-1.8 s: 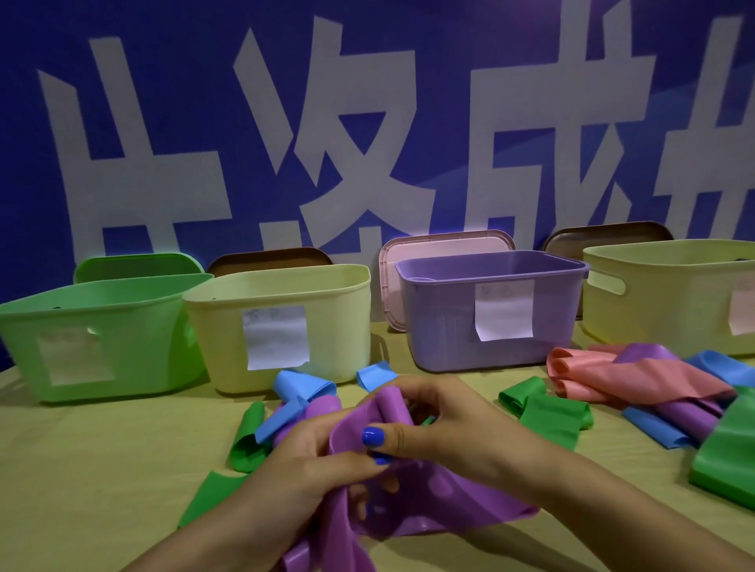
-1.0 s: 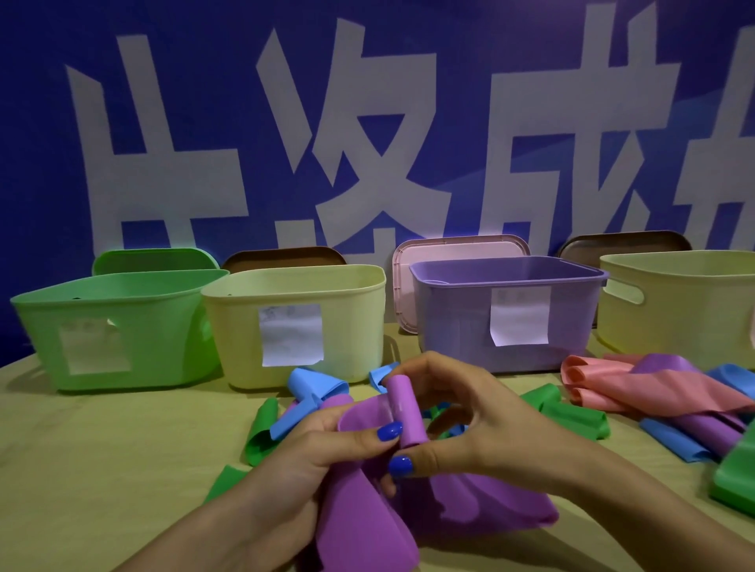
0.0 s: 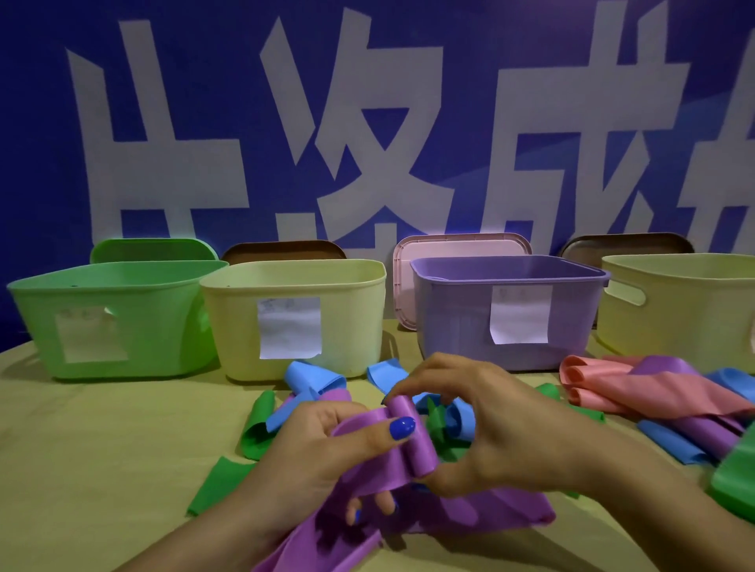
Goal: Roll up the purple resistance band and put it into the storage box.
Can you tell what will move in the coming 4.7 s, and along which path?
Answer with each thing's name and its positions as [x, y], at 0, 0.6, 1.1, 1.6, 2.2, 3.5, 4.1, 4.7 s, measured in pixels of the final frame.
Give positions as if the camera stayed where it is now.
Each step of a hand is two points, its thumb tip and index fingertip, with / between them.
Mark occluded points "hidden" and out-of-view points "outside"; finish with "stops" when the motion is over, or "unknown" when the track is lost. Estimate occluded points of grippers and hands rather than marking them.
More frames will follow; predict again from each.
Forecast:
purple resistance band: [380, 458] [370, 457] [358, 458] [362, 448] [362, 447] [379, 427] [397, 421] [402, 424]
left hand: [440, 441]/[401, 475] [415, 431]/[416, 426] [389, 461]/[414, 427] [407, 426]/[412, 402] [409, 431]/[403, 410] [402, 448]/[388, 372] [385, 440]/[386, 377] [403, 464]/[382, 373]
right hand: [410, 484]/[373, 397] [404, 405]/[367, 388] [393, 406]/[378, 401] [391, 406]/[383, 398] [384, 431]/[387, 409] [390, 389]/[382, 361] [397, 385]/[390, 380] [402, 399]/[386, 380]

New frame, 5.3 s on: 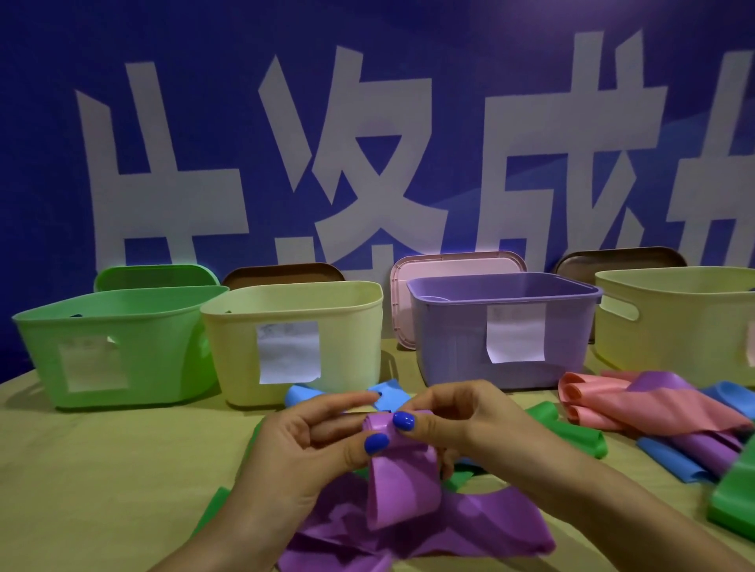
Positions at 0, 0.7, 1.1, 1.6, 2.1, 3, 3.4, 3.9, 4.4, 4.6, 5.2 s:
purple resistance band: [399, 466] [389, 416] [384, 396] [368, 401] [369, 422] [395, 439] [382, 417] [382, 421] [381, 419] [397, 419] [406, 440]
left hand: [397, 481]/[387, 396] [387, 450]/[381, 445] [346, 402]/[351, 396] [333, 389]/[345, 384] [371, 433]/[365, 401] [433, 492]/[389, 444] [388, 443]/[378, 421] [408, 497]/[390, 407] [393, 469]/[392, 406] [400, 450]/[412, 387] [396, 471]/[420, 430]
right hand: [393, 418]/[383, 423] [405, 378]/[410, 415] [419, 362]/[423, 406] [398, 390]/[400, 420] [377, 436]/[387, 427] [348, 502]/[364, 421] [396, 430]/[371, 406] [371, 435]/[370, 401] [386, 407]/[363, 400] [381, 428]/[388, 413] [386, 451]/[408, 430]

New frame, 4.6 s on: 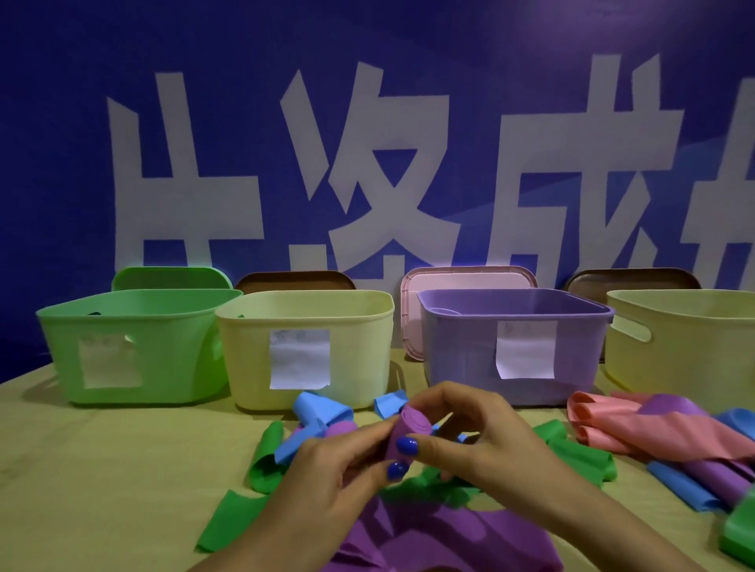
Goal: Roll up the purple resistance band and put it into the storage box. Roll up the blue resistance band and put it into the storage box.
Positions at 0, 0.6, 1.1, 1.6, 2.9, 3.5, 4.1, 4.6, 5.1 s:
purple resistance band: [408, 432] [416, 453] [493, 316] hidden hidden hidden hidden hidden hidden
blue resistance band: [392, 406] [392, 406] [392, 406] [392, 406] [419, 432] [440, 405] [361, 418] [382, 445] [481, 491]
left hand: [409, 462]/[424, 400] [404, 484]/[431, 443] [347, 399]/[360, 383] [308, 419]/[348, 393] [439, 486]/[416, 414] [435, 497]/[412, 455] [332, 421]/[342, 390] [351, 424]/[345, 384] [381, 425]/[354, 397]
right hand: [392, 440]/[399, 425] [396, 462]/[419, 443] [481, 322]/[500, 313] [429, 285]/[469, 279] [415, 368]/[389, 358] [483, 323]/[455, 320] [436, 393]/[468, 420] [381, 444]/[393, 371] unknown

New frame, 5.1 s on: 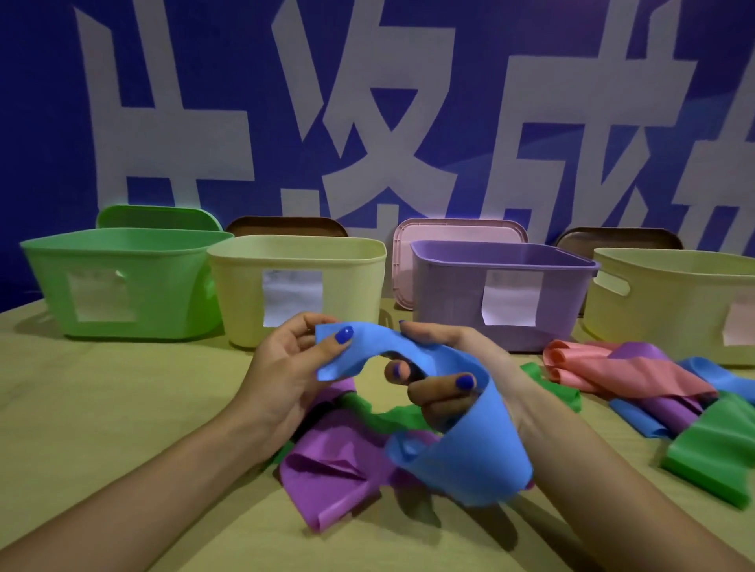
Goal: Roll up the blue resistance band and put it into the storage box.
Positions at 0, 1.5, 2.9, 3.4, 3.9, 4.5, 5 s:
blue resistance band: [460, 407] [368, 450] [383, 435] [383, 428] [378, 417] [381, 425] [382, 426]
left hand: [371, 353]/[346, 330] [314, 322]/[314, 320] [372, 353]/[389, 357] [363, 351]/[372, 370] [379, 344]/[363, 376] [368, 357]/[376, 369] [383, 366]/[390, 352]

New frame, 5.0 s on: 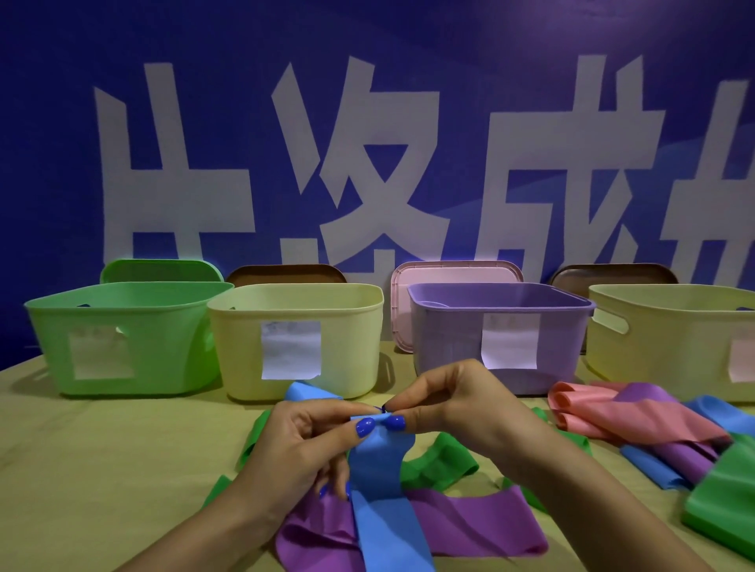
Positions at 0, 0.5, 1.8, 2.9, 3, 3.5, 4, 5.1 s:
left hand: [381, 424]/[388, 408] [361, 419]/[381, 405] [373, 424]/[370, 434] [386, 439]/[378, 420] [387, 441]/[377, 419] [384, 454]/[370, 411] [373, 426]/[372, 400] [375, 432]/[377, 407]
right hand: [386, 427]/[384, 418] [380, 404]/[378, 399] [380, 417]/[376, 421] [378, 417]/[372, 404] [377, 410]/[368, 405] [383, 419]/[358, 401] [389, 415]/[365, 403] [368, 427]/[366, 414]

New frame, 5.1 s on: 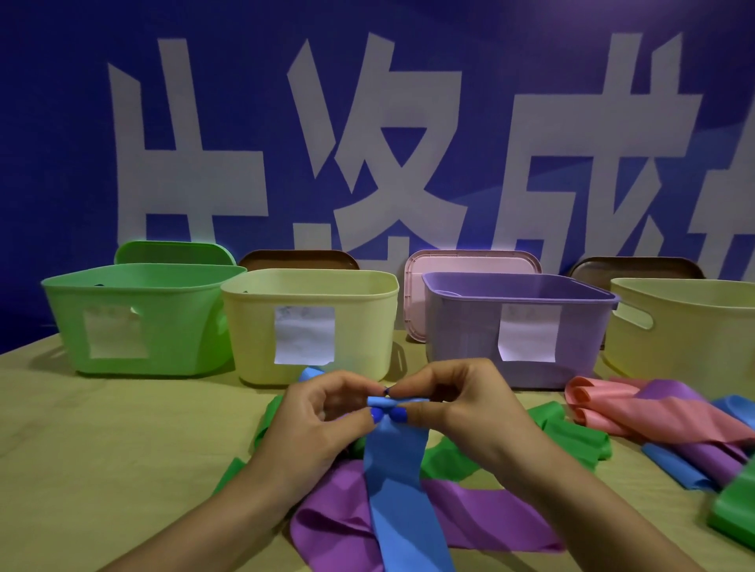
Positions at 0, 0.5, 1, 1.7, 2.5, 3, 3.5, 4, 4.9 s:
blue resistance band: [398, 479] [398, 480] [399, 476] [398, 474] [397, 473] [387, 444] [387, 450] [381, 453] [383, 465]
left hand: [392, 420]/[395, 395] [386, 408]/[386, 391] [400, 427]/[396, 395] [394, 424]/[380, 370] [398, 403]/[358, 323] [411, 425]/[429, 430] [409, 416]/[429, 406] [411, 409]/[412, 422] [405, 462]/[427, 429]
right hand: [385, 415]/[384, 402] [390, 401]/[383, 399] [393, 405]/[388, 392] [398, 394]/[381, 390] [406, 394]/[377, 392] [416, 383]/[385, 386] [402, 394]/[387, 394] [386, 424]/[393, 401] [401, 399]/[383, 410]

